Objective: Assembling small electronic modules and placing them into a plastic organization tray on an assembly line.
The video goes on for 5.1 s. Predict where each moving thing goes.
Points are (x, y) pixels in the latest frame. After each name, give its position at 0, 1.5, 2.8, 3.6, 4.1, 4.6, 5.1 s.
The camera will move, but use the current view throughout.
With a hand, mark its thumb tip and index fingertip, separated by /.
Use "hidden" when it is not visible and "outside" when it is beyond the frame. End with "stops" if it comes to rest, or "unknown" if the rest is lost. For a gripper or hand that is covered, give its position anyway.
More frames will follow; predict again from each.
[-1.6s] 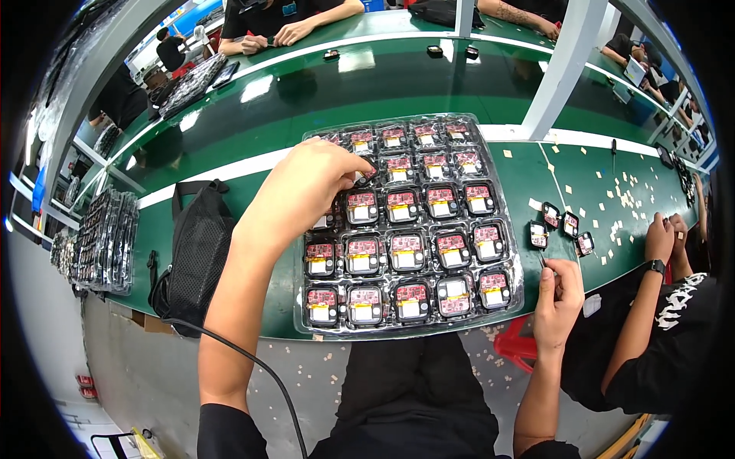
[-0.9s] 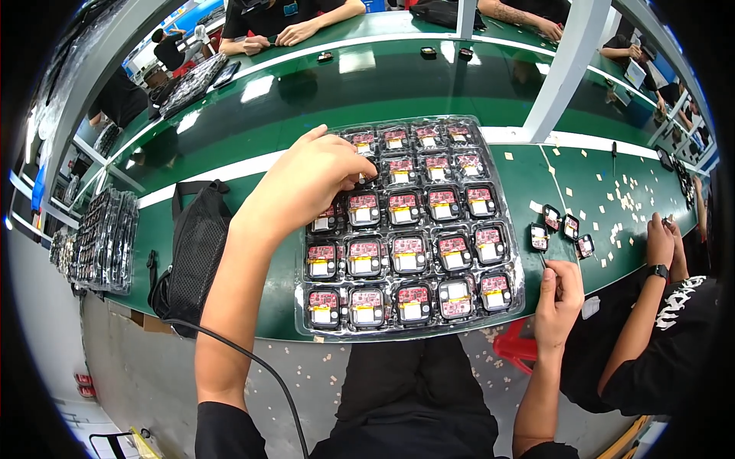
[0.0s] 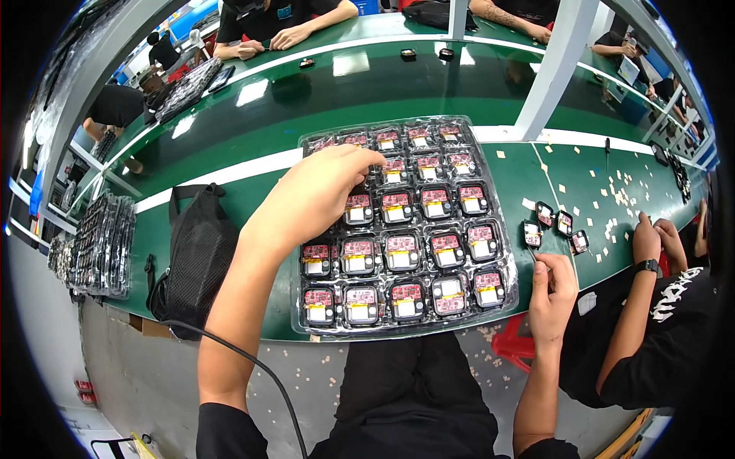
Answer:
black module with red circuit board: (532, 234) (448, 352) (414, 358) (388, 268) (395, 178) (389, 170) (389, 170)
black module with red circuit board: (544, 215) (544, 215) (544, 215) (544, 215) (538, 222) (536, 247) (499, 329)
metal tweezers: (535, 259) (484, 385) (437, 341) hidden hidden hidden hidden
left hand: (360, 178)/(376, 161) (438, 392)/(444, 313) (413, 391)/(400, 328) (401, 289)/(380, 246) (409, 184)/(392, 173) (434, 247)/(443, 201) (478, 356)/(488, 322)
right hand: (541, 263)/(539, 258) (431, 394)/(481, 341) (435, 348)/(441, 334) (537, 250)/(553, 230) (532, 250)/(548, 232) (531, 253)/(547, 249) (479, 363)/(523, 326)

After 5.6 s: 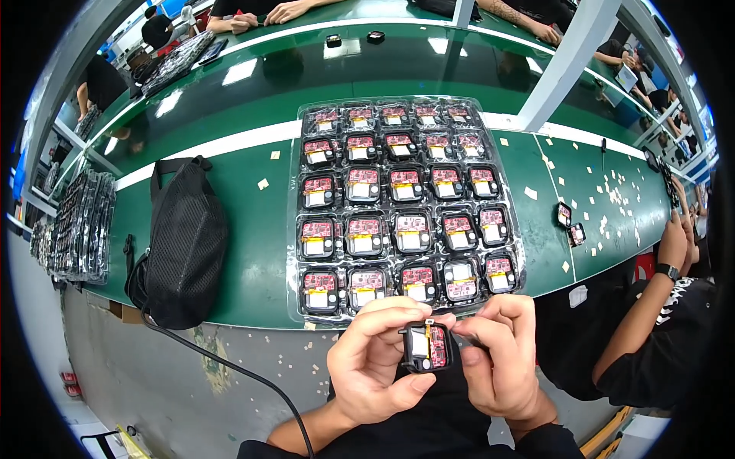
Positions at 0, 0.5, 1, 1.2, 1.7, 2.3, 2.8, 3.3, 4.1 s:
black module with red circuit board: (426, 347) (422, 345) (425, 347) (424, 347) (429, 346) (430, 348) (437, 347) (443, 346) (441, 146)
black module with red circuit board: (563, 215) (563, 215) (563, 215) (563, 215) (563, 215) (563, 215) (563, 215) (563, 215) (551, 228)
left hand: (435, 378)/(413, 310) (432, 379)/(410, 308) (436, 379)/(417, 314) (436, 378)/(415, 313) (440, 377)/(421, 313) (440, 376)/(423, 313) (445, 376)/(430, 314) (445, 378)/(431, 314) (447, 158)/(435, 141)
right hand: (450, 353)/(468, 315) (454, 332)/(462, 323) (448, 336)/(460, 323) (452, 332)/(461, 322) (452, 333)/(462, 322) (451, 332)/(461, 324) (456, 332)/(466, 325) (461, 328)/(468, 319) (544, 242)/(556, 235)

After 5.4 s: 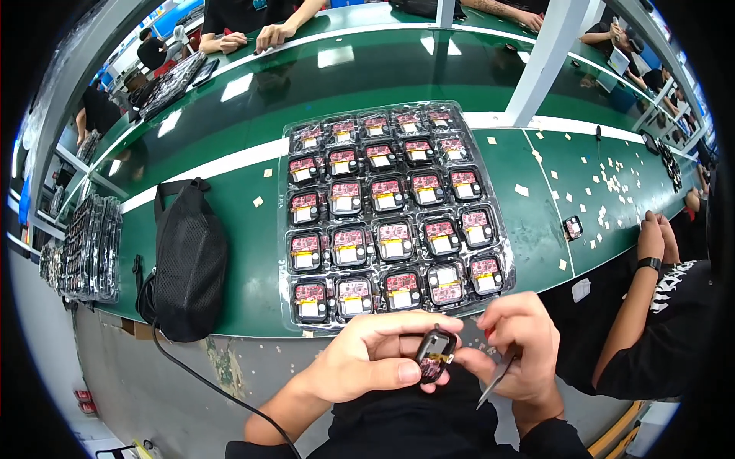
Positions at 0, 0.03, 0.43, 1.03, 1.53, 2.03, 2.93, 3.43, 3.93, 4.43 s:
black module with red circuit board: (434, 355) (428, 351) (396, 350) (397, 354) (405, 354) (415, 347) (463, 138) (459, 143) (453, 148) (453, 148)
black module with red circuit board: (572, 228) (572, 228) (572, 228) (572, 228) (572, 228) (572, 228) (559, 240) (558, 240) (554, 246) (550, 244)
metal tweezers: (496, 379) (496, 369) (441, 340) (438, 342) (439, 339) (440, 335) hidden hidden hidden hidden
left hand: (420, 366)/(451, 325) (415, 369)/(445, 319) (421, 387)/(395, 316) (427, 389)/(402, 324) (429, 383)/(410, 323) (439, 378)/(415, 316) (467, 151)/(456, 131) (469, 172)/(450, 150) (477, 226)/(485, 168) (469, 390)/(487, 372)
right hand: (453, 354)/(485, 328) (452, 350)/(488, 317) (447, 344)/(453, 332) (439, 343)/(448, 332) (443, 340)/(453, 331) (445, 338)/(451, 328) (555, 246)/(568, 238) (554, 247)/(567, 237) (548, 251)/(562, 241) (534, 255)/(555, 225)

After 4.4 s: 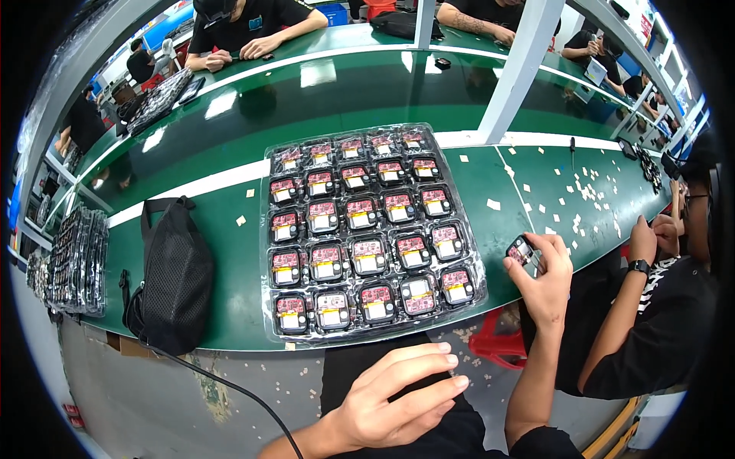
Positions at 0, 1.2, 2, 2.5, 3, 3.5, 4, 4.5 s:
black module with red circuit board: (525, 256) (346, 362) (352, 360) (357, 362) (361, 362) (258, 230) (282, 158) (292, 165)
metal tweezers: hidden (402, 352) (402, 350) (404, 351) (401, 349) (380, 436) hidden hidden
left hand: (449, 394)/(464, 375) (350, 396)/(354, 335) (367, 399)/(358, 340) (377, 404)/(361, 342) (380, 399)/(361, 339) (283, 249)/(250, 210) (299, 158)/(284, 148) (311, 175)/(298, 158)
right hand: (510, 267)/(530, 237) (415, 351)/(407, 347) (409, 351)/(411, 343) (413, 353)/(414, 345) (411, 350)/(409, 341) (391, 420)/(397, 419) outside (531, 230)/(534, 213)

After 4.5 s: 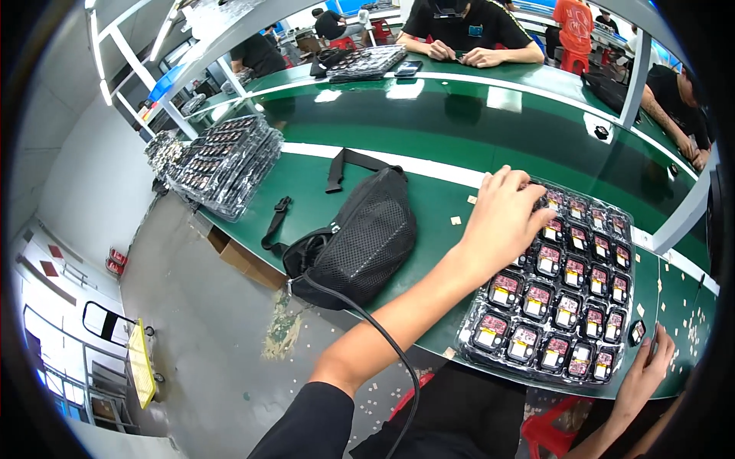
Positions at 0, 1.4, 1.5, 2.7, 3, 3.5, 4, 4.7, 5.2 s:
black module with red circuit board: (637, 332) (540, 408) (537, 407) (513, 399) (515, 383) (524, 384) (523, 387) (522, 389) (524, 340)
metal tweezers: hidden (552, 441) (549, 439) (561, 402) (532, 387) (533, 386) (533, 388) (529, 387) (647, 359)
left hand: (547, 215)/(540, 194) (516, 424)/(548, 383) (512, 426)/(545, 384) (495, 420)/(518, 374) (494, 402)/(503, 354) (507, 411)/(514, 361) (510, 412)/(517, 362) (506, 414)/(519, 363) (511, 376)/(517, 308)
right hand: (652, 343)/(659, 329) (509, 439)/(558, 392) (507, 439)/(556, 390) (524, 415)/(561, 372) (533, 394)/(546, 376) (539, 392)/(545, 379) (540, 392)/(549, 380) (535, 392)/(542, 380) (641, 368)/(647, 354)

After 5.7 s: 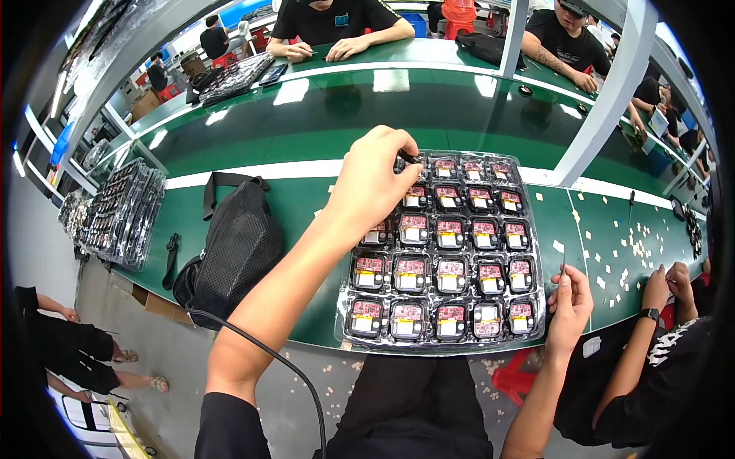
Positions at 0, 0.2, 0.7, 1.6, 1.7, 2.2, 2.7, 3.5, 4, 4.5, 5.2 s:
clear plastic compartment tray: (449, 246) (449, 246) (451, 239) (439, 235) (442, 233) (460, 234) (446, 236) (443, 245) (454, 241) (454, 237) (448, 237)
metal tweezers: (564, 265) (559, 269) (553, 273) hidden hidden hidden hidden (546, 272) (552, 273) stops
left hand: (417, 167)/(411, 154) (424, 179)/(417, 168) (327, 234)/(338, 225) (350, 265)/(357, 252) (351, 265)/(358, 252) unknown
right hand: (566, 276)/(563, 267) (563, 279)/(560, 269) (555, 281)/(553, 272) (567, 269)/(561, 261) (568, 269)/(561, 261) (567, 269)/(559, 262) (567, 274)/(561, 266) (547, 281)/(547, 269) (553, 281)/(550, 272) stops

